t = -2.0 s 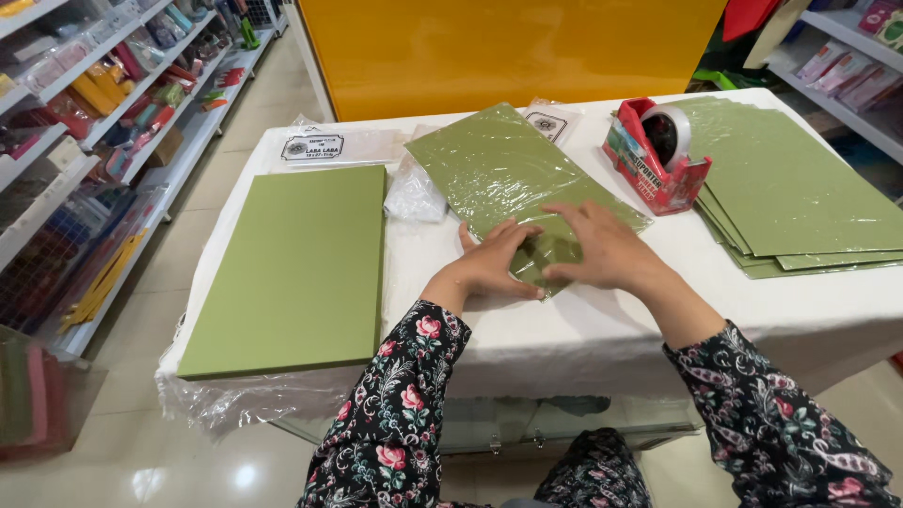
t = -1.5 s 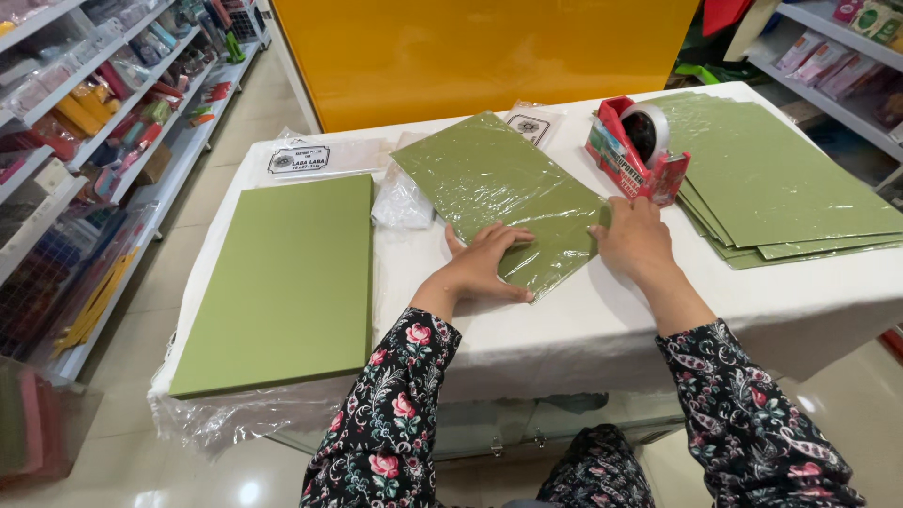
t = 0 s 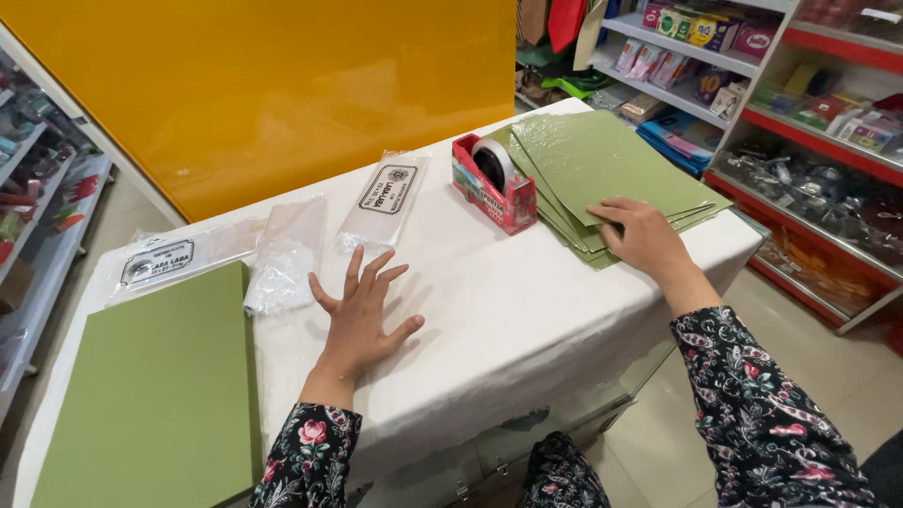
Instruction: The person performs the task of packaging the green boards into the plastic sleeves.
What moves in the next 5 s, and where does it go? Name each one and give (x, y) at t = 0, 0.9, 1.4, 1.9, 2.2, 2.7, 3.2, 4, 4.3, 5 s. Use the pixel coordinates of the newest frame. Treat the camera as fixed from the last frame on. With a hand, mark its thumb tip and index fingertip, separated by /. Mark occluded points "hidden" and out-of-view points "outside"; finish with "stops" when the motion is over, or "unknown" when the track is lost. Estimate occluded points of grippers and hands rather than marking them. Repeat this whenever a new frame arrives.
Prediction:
green board in plastic sleeve: (607, 169) (583, 174) stops
pack of clear plastic sleeves: (286, 254) (286, 254) (286, 254) (285, 253) (297, 267) (312, 268) stops
green board: (158, 395) (158, 395) (150, 399) (133, 411) (143, 405) stops
left hand: (426, 317)/(405, 272) (273, 376)/(227, 359) (256, 364)/(240, 372) (276, 320)/(266, 291) (299, 330)/(269, 282) (316, 313)/(311, 313) (307, 323)/(327, 306) (325, 328)/(330, 302) (331, 326)/(336, 302) (329, 322)/(324, 307)
right hand: (602, 225)/(588, 212) (404, 303)/(404, 269) (407, 301)/(410, 276) (320, 329)/(297, 318) (339, 309)/(312, 301) (347, 297)/(343, 308) (341, 320)/(339, 306) (345, 302)/(352, 299) (346, 305)/(352, 302) (332, 316)/(344, 315)

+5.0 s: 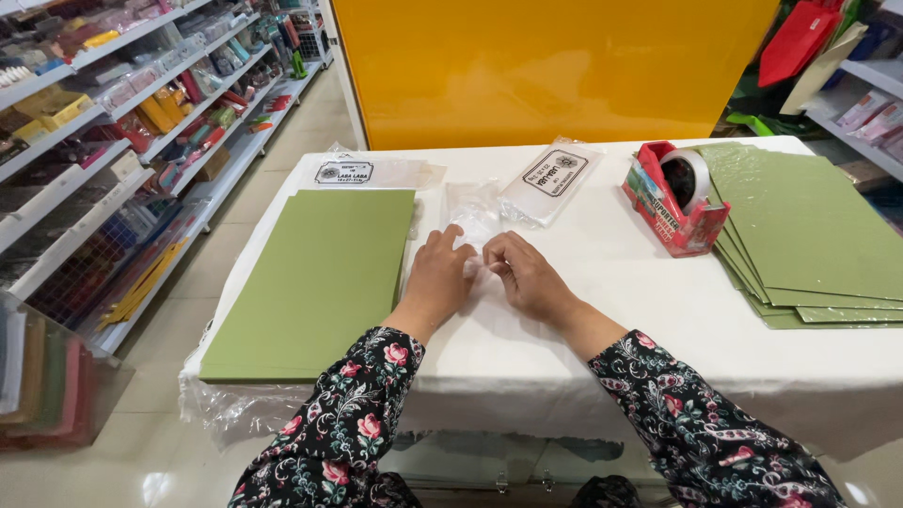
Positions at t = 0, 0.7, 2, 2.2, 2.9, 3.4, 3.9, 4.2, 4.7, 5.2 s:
pack of clear plastic sleeves: (471, 219) (459, 210) (454, 184) stops
single clear plastic sleeve: hidden (472, 236) (535, 278) (554, 285) (548, 289) (555, 277) (555, 265) (558, 270) (563, 248) (512, 257)
left hand: (470, 272)/(469, 258) (456, 262)/(456, 239) (483, 195)/(480, 196) (500, 211)/(480, 194) (439, 209)/(414, 202) (465, 204)/(405, 177) (468, 202)/(402, 175) (467, 206)/(409, 182) (459, 243)/(454, 186) (480, 240)/(487, 214)
right hand: (485, 266)/(494, 270) (489, 259)/(486, 258) (595, 188)/(597, 208) (612, 211)/(611, 208) (629, 216)/(648, 178) (644, 198)/(670, 183) (655, 203)/(677, 168) (638, 205)/(674, 169) (642, 218)/(662, 189) (611, 251)/(597, 227)

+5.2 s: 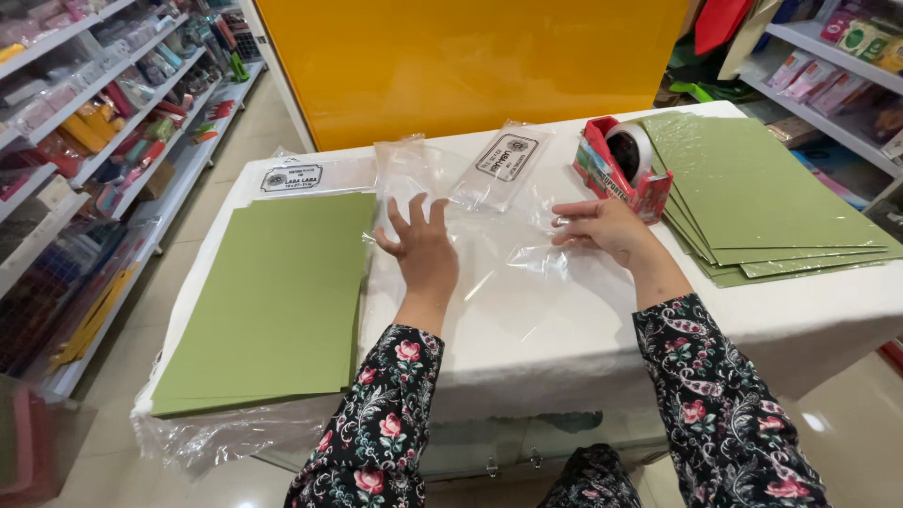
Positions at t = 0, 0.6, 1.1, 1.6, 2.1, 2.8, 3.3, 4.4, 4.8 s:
single clear plastic sleeve: (473, 247) (458, 237) (453, 223) (466, 214) (477, 194) (504, 198) (534, 210) (516, 228) (525, 221)
left hand: (438, 234)/(442, 207) (552, 283)/(546, 281) (518, 257)/(515, 260) (516, 252)/(519, 253) (517, 248)/(516, 251) (538, 254)/(535, 263) (531, 261)/(521, 261) (534, 256)/(497, 249) (492, 253)/(490, 243)
right hand: (568, 231)/(553, 208) (560, 232)/(571, 217) (533, 247)/(537, 243) (546, 252)/(553, 252) (540, 258)/(548, 262) (549, 254)/(567, 255) (608, 199)/(617, 207) (570, 211)/(552, 218) (566, 240)/(559, 231)

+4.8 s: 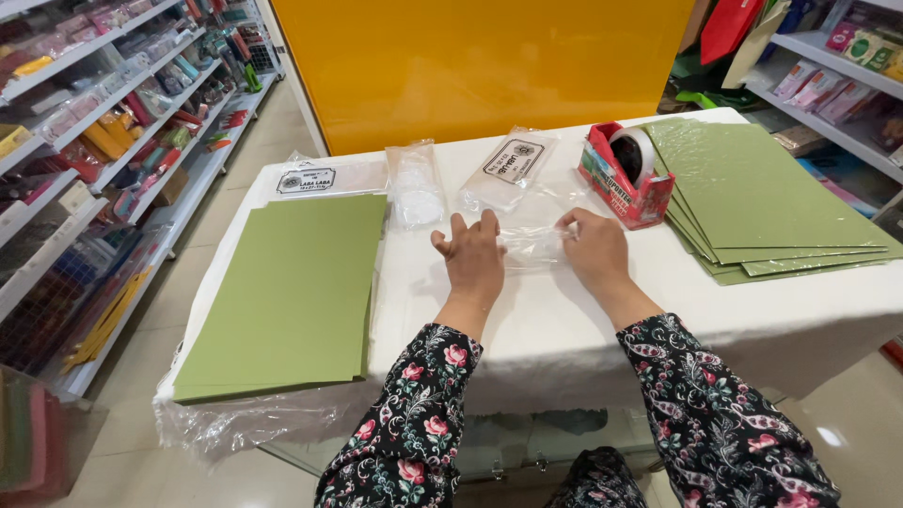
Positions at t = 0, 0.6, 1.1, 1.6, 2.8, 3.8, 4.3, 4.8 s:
single clear plastic sleeve: (529, 219) (520, 200) (532, 205) (519, 207) (518, 214) (525, 215) (519, 226) (520, 227)
left hand: (497, 250)/(495, 239) (495, 224)/(494, 240) (505, 242)/(492, 231) (494, 233)/(498, 233) (498, 226)/(493, 242) (483, 213)/(474, 217) (499, 246)/(503, 250) (483, 255)/(480, 250)
right hand: (569, 237)/(561, 228) (546, 243)/(548, 220) (582, 222)/(598, 216) (552, 238)/(555, 228) (568, 240)/(538, 245) (584, 218)/(592, 185) (532, 246)/(540, 222) (530, 219)/(543, 226)

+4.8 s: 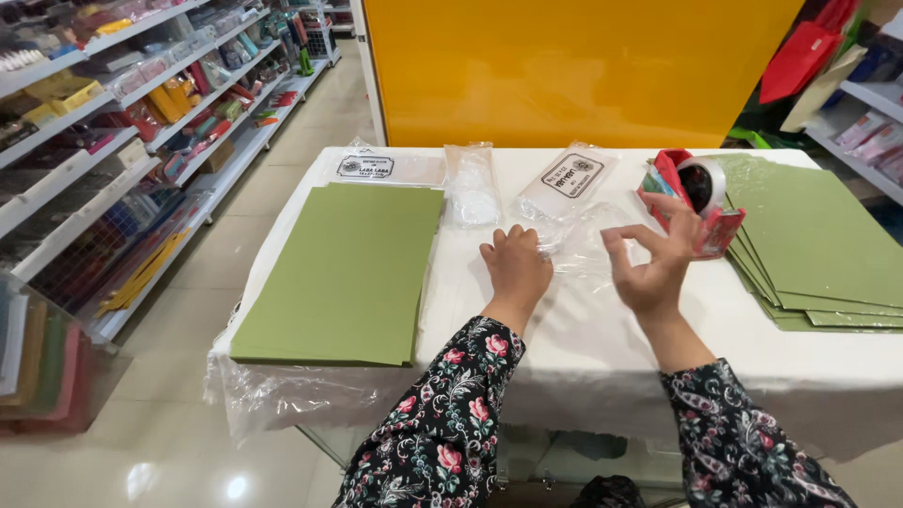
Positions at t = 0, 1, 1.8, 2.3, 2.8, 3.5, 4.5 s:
single clear plastic sleeve: (578, 237) (580, 234) (548, 223) (529, 217) (505, 222) (508, 222) (548, 223)
green board: (346, 270) (345, 269) (518, 240) (653, 268) (618, 267) (623, 266) (645, 262)
left hand: (537, 259)/(534, 253) (552, 237)/(541, 249) (531, 246)/(527, 250) (502, 206)/(509, 222) (531, 227)/(515, 226) (537, 225)/(521, 223) (510, 217)/(508, 225)
right hand: (601, 229)/(611, 237) (413, 266)/(429, 263) (581, 216)/(611, 233) (711, 250)/(717, 231) (677, 245)/(685, 225) (690, 231)/(682, 209) (644, 276)/(640, 258)

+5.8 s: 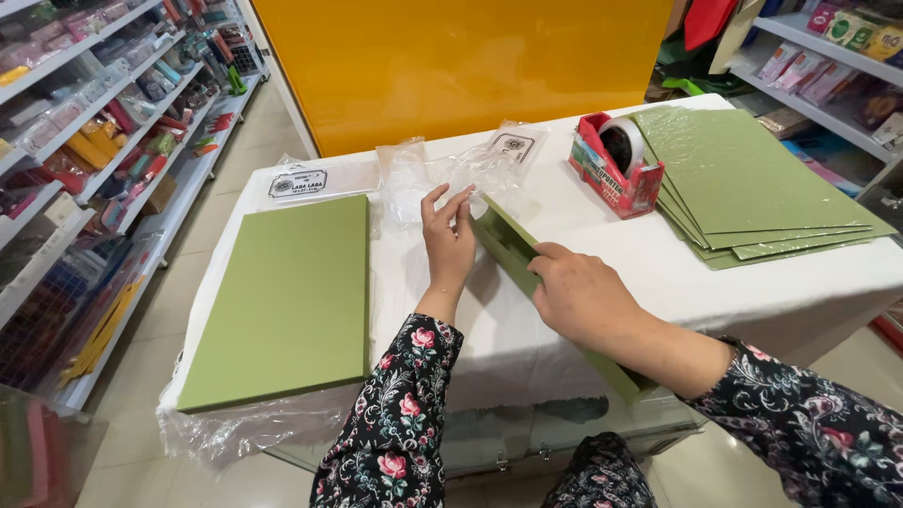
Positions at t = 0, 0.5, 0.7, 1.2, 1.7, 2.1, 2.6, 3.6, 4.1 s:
single clear plastic sleeve: (483, 176) (468, 170) (463, 167) (473, 165) (477, 165) (472, 166) (474, 164) (483, 172) (503, 198)
green board: (543, 282) (526, 254) (532, 266) (544, 289) (536, 298) (537, 299) (535, 296) (535, 290) (547, 298)
left hand: (462, 204)/(470, 187) (487, 201)/(458, 184) (492, 207)/(457, 184) (480, 203)/(470, 184) (501, 209)/(469, 193) (497, 208)/(471, 192) (495, 213)/(466, 195) (454, 197)/(461, 227) (469, 203)/(470, 216)
right hand: (547, 285)/(541, 270) (528, 256)/(524, 243) (507, 256)/(509, 247) (526, 237)/(509, 213) (509, 206)/(513, 174) (496, 192)/(497, 160) (498, 181)/(501, 174) (536, 201)/(549, 208) (542, 191)/(564, 232)

